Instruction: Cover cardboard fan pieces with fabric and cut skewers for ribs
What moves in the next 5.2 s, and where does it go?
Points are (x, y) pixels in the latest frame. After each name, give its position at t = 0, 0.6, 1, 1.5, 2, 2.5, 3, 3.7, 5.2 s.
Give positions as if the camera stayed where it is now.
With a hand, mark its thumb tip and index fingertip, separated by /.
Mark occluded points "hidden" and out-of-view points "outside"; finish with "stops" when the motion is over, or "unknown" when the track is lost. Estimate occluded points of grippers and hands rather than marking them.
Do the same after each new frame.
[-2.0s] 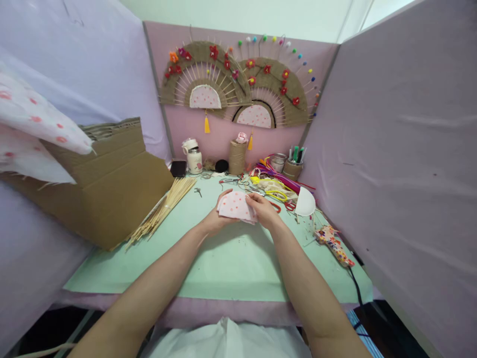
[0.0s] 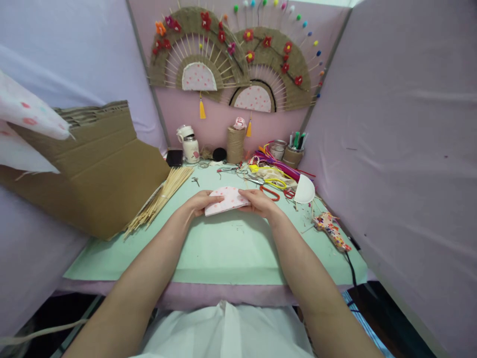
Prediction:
fabric-covered cardboard semicircle: (226, 200) (229, 192) (227, 187) (219, 183) (223, 186) (231, 194) (241, 223) (231, 220) (231, 220)
fabric-covered cardboard semicircle: hidden hidden (233, 199) (238, 200) (241, 196) (238, 191) (235, 186) stops
left hand: (226, 199)/(224, 198) (228, 199)/(222, 183) (228, 194)/(223, 181) (209, 175)/(227, 175) (215, 179)/(229, 175) (220, 182)/(234, 181) (234, 212)/(234, 210) (216, 195)/(215, 192) (170, 186)/(168, 184)
right hand: (236, 193)/(236, 196) (240, 189)/(238, 191) (239, 194)/(237, 193) (244, 188)/(246, 183) (233, 203)/(238, 187) (241, 181)/(240, 187) (241, 208)/(242, 211) (237, 203)/(241, 210) (222, 211)/(225, 204)

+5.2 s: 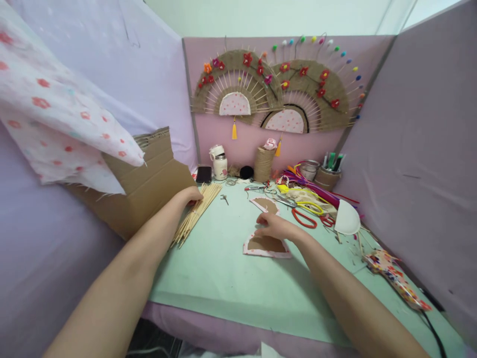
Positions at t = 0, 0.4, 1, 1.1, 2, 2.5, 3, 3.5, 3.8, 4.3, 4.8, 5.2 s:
large bundle of bamboo skewers: (196, 213) (197, 216) (196, 219) (195, 218) (190, 224) (191, 218) (190, 220) (191, 216) (193, 213) (197, 209) (199, 205) (193, 215)
small bunch of bamboo skewers: hidden hidden hidden hidden hidden hidden (210, 203) (220, 195) (232, 187) (262, 176) (293, 136) (296, 150)
left hand: (203, 202)/(201, 199) (206, 203)/(203, 199) (206, 205)/(202, 204) (204, 206)/(202, 204) (195, 207)/(195, 205) (200, 207)/(197, 207) (203, 213)/(200, 206) (197, 219)/(193, 218) (196, 220)/(191, 219) (194, 220)/(191, 218) (192, 218)/(189, 213) (250, 189)/(244, 179)
right hand: (256, 234)/(258, 226) (214, 228)/(213, 215) (204, 226)/(202, 214) (211, 217)/(205, 209) (207, 205)/(201, 204) (210, 199)/(208, 199) (212, 200)/(211, 200) (226, 191)/(224, 192) (240, 184)/(239, 184) (274, 177)/(271, 177) (284, 170)/(283, 173) (272, 179)/(272, 183)

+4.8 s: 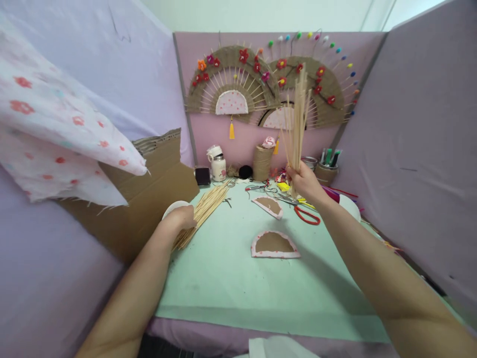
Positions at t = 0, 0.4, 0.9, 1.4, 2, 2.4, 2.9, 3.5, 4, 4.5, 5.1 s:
large bundle of bamboo skewers: (203, 210) (197, 222) stops
small bunch of bamboo skewers: (296, 134) (302, 148) (253, 179) (247, 173) (270, 168) (272, 176) (258, 187) (255, 188) (253, 188) (253, 186) (255, 184)
left hand: (195, 224)/(191, 218) (256, 191)/(248, 181) (268, 196)/(266, 194) (258, 188)/(260, 196) (272, 195)/(265, 201) (278, 204)/(268, 211) (266, 203)/(263, 209) stops
right hand: (288, 169)/(287, 172) (279, 179)/(278, 183) (253, 206)/(248, 208) (252, 215)/(249, 207) (262, 186)/(264, 175) (261, 169)/(261, 173) (258, 185)/(262, 191) (260, 186)/(263, 191) (262, 185)/(266, 187) stops

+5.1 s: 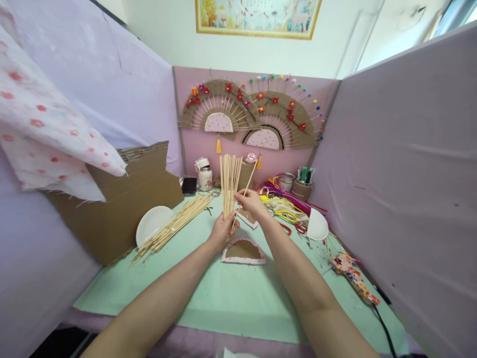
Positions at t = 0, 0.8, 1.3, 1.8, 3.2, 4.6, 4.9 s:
small bunch of bamboo skewers: (230, 194) (232, 194) (234, 194) (237, 194) (237, 194) (240, 195) (241, 195)

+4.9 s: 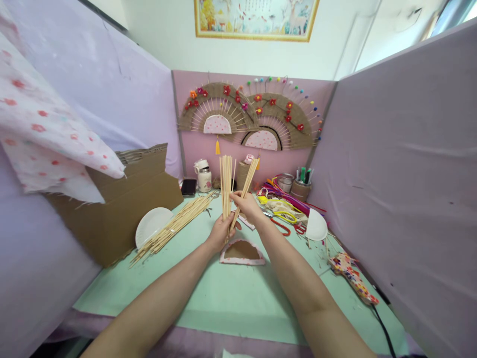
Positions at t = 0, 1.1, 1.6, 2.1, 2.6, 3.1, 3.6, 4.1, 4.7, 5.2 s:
small bunch of bamboo skewers: (239, 196) (239, 195) (238, 195) (239, 195) (239, 195) (240, 198) (249, 199) (246, 200) (240, 192) (239, 192)
left hand: (233, 212)/(234, 217) (233, 210)/(234, 216) (232, 210)/(234, 214) (233, 210)/(234, 215) (232, 210)/(234, 215) (231, 209)/(231, 216) (199, 206)/(198, 208) (166, 227)/(163, 227) (245, 218)/(244, 217) (244, 220)/(245, 221)
right hand: (230, 194)/(232, 198) (229, 195)/(232, 198) (232, 195)/(234, 199) (232, 196)/(232, 198) (233, 195)/(233, 198) (236, 195)/(237, 197) (243, 188)/(250, 194) (238, 191)/(243, 193) (230, 195)/(232, 204) (230, 195)/(228, 198)

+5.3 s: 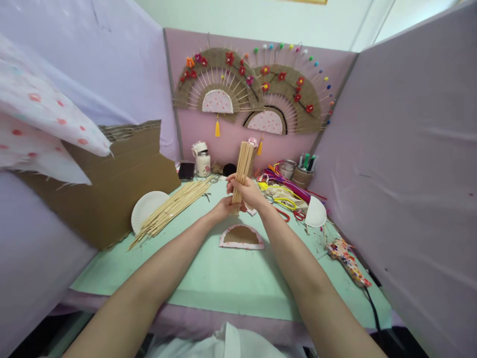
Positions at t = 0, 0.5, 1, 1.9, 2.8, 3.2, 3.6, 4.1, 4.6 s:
right hand: (231, 180)/(229, 180) (233, 180)/(230, 178) (231, 180)/(228, 181) (230, 179)/(225, 178) (231, 183)/(225, 178) (230, 185)/(225, 183) (231, 183)/(228, 183) (238, 169)/(236, 180) (238, 170)/(233, 173)

